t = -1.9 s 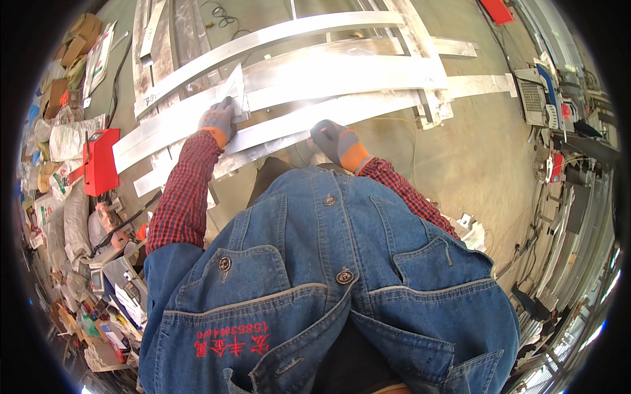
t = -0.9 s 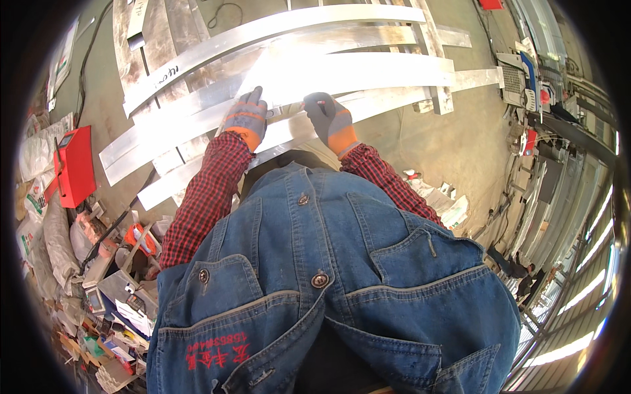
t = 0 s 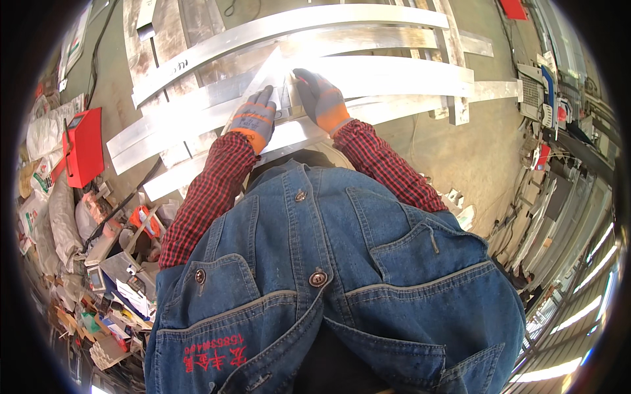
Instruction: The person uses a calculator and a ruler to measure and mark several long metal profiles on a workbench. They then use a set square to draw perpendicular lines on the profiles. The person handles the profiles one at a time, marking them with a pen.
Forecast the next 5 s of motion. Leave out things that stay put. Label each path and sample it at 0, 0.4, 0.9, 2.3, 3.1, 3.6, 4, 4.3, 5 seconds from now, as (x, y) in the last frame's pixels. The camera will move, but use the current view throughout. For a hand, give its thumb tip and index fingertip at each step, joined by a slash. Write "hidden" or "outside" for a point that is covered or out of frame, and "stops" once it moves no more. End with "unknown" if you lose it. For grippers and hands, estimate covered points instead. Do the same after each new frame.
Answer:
metal triangular set square: (270, 86) (270, 86) (268, 82) (242, 91) (242, 92) (245, 94) (244, 96) (244, 95) (215, 101)
red marking pen: (301, 80) (293, 73) hidden (295, 129) (281, 114) (264, 84) (265, 101) (266, 114) (268, 144)
left hand: (269, 119)/(269, 103) (269, 119)/(270, 103) (268, 118)/(267, 103) (242, 124)/(243, 113) (240, 126)/(245, 116) (241, 127)/(245, 117) (242, 127)/(246, 117) (242, 127)/(246, 116) (215, 135)/(217, 123)
right hand: (303, 86)/(299, 75) (295, 77)/(291, 68) (299, 130)/(301, 126) (290, 133)/(289, 125) (283, 118)/(278, 106) (272, 93)/(263, 77) (269, 94)/(262, 83) (276, 149)/(279, 145) (266, 148)/(267, 142)

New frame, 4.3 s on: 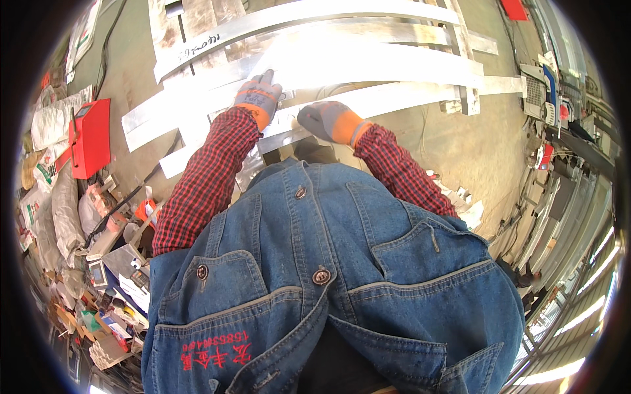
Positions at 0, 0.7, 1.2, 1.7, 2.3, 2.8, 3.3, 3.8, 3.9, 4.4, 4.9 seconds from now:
metal triangular set square: (273, 70) (244, 75) (242, 77) (245, 79) (249, 76) (249, 80) (253, 81) stops
red marking pen: (295, 86) (296, 115) (298, 112) (295, 106) (295, 98) (290, 88) (288, 75) (290, 83) (290, 86) (292, 88) (273, 80)
left hand: (270, 99)/(273, 91) (241, 106)/(243, 97) (240, 109)/(243, 99) (243, 114)/(243, 106) (244, 114)/(244, 109) (242, 119)/(245, 112) (245, 121)/(246, 115) stops
right hand: (304, 120)/(305, 119) (295, 117)/(294, 114) (290, 114)/(289, 111) (288, 108)/(287, 102) (290, 101)/(288, 93) (290, 93)/(286, 79) (289, 79)/(284, 63) (291, 86)/(287, 71) (289, 88)/(285, 73) (292, 92)/(288, 78) (281, 89)/(273, 69)

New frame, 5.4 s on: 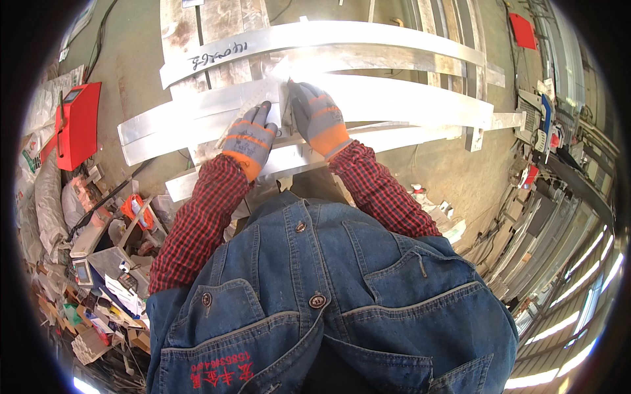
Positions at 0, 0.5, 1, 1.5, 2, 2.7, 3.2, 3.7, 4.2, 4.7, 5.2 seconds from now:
metal triangular set square: (274, 98) (270, 98) (233, 98) (234, 97) (236, 98) (234, 102) (236, 100) (202, 103) (198, 98) (202, 102) (206, 103)
red marking pen: (300, 129) (301, 158) (294, 161) (287, 159) (273, 131) hidden hidden (281, 159) (287, 165) (248, 171) (239, 146)
left hand: (266, 138)/(263, 129) (260, 135)/(262, 123) (228, 138)/(228, 127) (231, 137)/(229, 124) (231, 140)/(230, 127) (232, 141)/(232, 127) (231, 136)/(230, 125) (199, 139)/(197, 122) (195, 137)/(194, 120) (200, 137)/(201, 122) (202, 139)/(203, 127)
right hand: (298, 108)/(291, 85) (296, 164)/(296, 158) (285, 168)/(286, 159) (280, 166)/(281, 155) (273, 134)/(267, 117) (262, 107)/(252, 88) (255, 147)/(257, 138) (275, 164)/(273, 152) (281, 166)/(281, 156) (238, 171)/(244, 164) (233, 149)/(237, 141)

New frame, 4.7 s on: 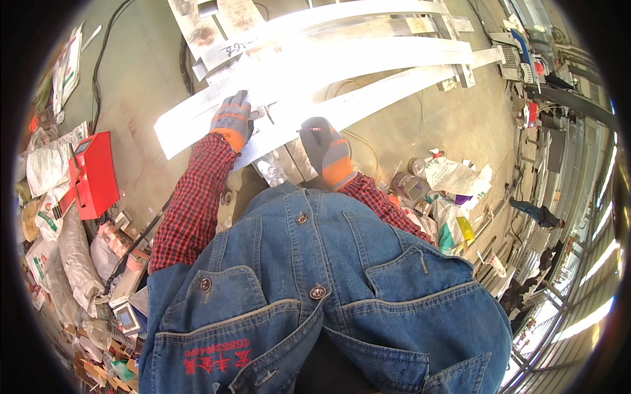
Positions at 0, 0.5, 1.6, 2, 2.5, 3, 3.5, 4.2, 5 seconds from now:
metal triangular set square: (245, 89) (248, 89) (247, 93) (247, 90) (220, 103) (225, 105) stops
red marking pen: (312, 129) (298, 109) (266, 82) (288, 119) (288, 122) (281, 120) (274, 118) (254, 95) (260, 115)
left hand: (248, 120)/(245, 108) (252, 122)/(248, 112) (252, 126)/(249, 117) (251, 123)/(248, 114) (226, 136)/(221, 126) (227, 136)/(223, 125) (229, 138)/(224, 127) stops
right hand: (302, 130)/(305, 124) (293, 112)/(295, 106) (269, 88)/(259, 75) (288, 119)/(284, 118) (280, 126)/(279, 122) (273, 125)/(274, 120) (267, 123)/(267, 118) (252, 99)/(245, 89) (252, 129)/(252, 126)

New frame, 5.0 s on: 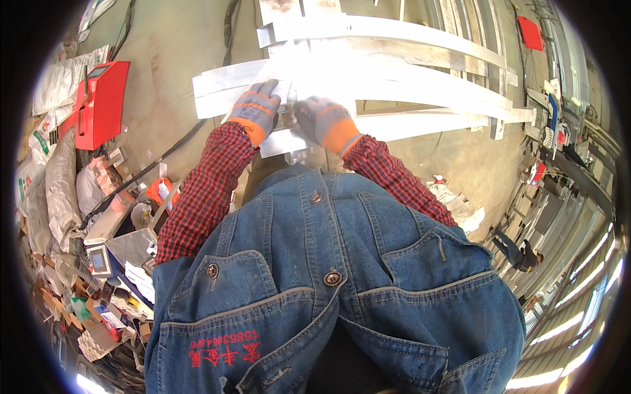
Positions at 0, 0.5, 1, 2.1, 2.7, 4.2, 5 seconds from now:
metal triangular set square: (280, 77) (255, 77) (252, 79) (253, 82) (253, 83) (247, 81) (232, 78)
red marking pen: (316, 100) (315, 113) (311, 118) (300, 109) (295, 99) (278, 118) (302, 124)
left hand: (274, 114)/(272, 101) (251, 114)/(249, 101) (242, 114)/(242, 101) (245, 118)/(245, 107) (244, 119)/(247, 107) (240, 117)/(241, 105) (227, 117)/(237, 104)
right hand: (302, 110)/(300, 106) (311, 116)/(310, 111) (305, 121)/(303, 113) (296, 113)/(294, 106) (291, 103)/(288, 91) (274, 123)/(276, 117) (296, 126)/(296, 118)

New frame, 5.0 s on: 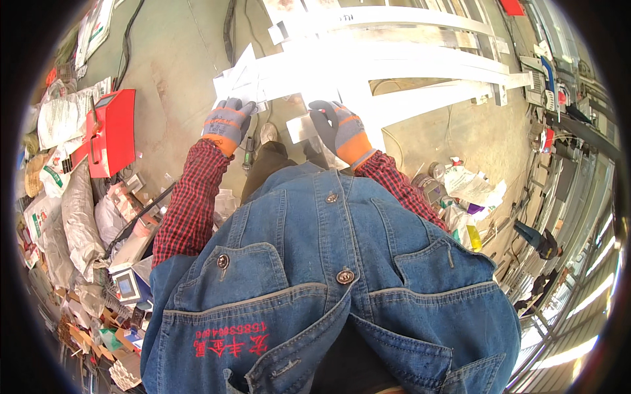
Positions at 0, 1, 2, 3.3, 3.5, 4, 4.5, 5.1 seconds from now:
red marking pen: (320, 110) (299, 103) (298, 96) (296, 101) (295, 101) (293, 101) (274, 84) (262, 77)
left hand: (245, 118)/(252, 105) (238, 126)/(245, 113) (242, 134)/(249, 119) (243, 134)/(252, 115) (243, 132)/(253, 114) stops
right hand: (316, 113)/(314, 106) (296, 107)/(295, 100) (294, 100)/(292, 91) (290, 105)/(289, 97) (290, 106)/(288, 98) (287, 104)/(283, 93) (277, 90)/(268, 75) (273, 85)/(259, 70)

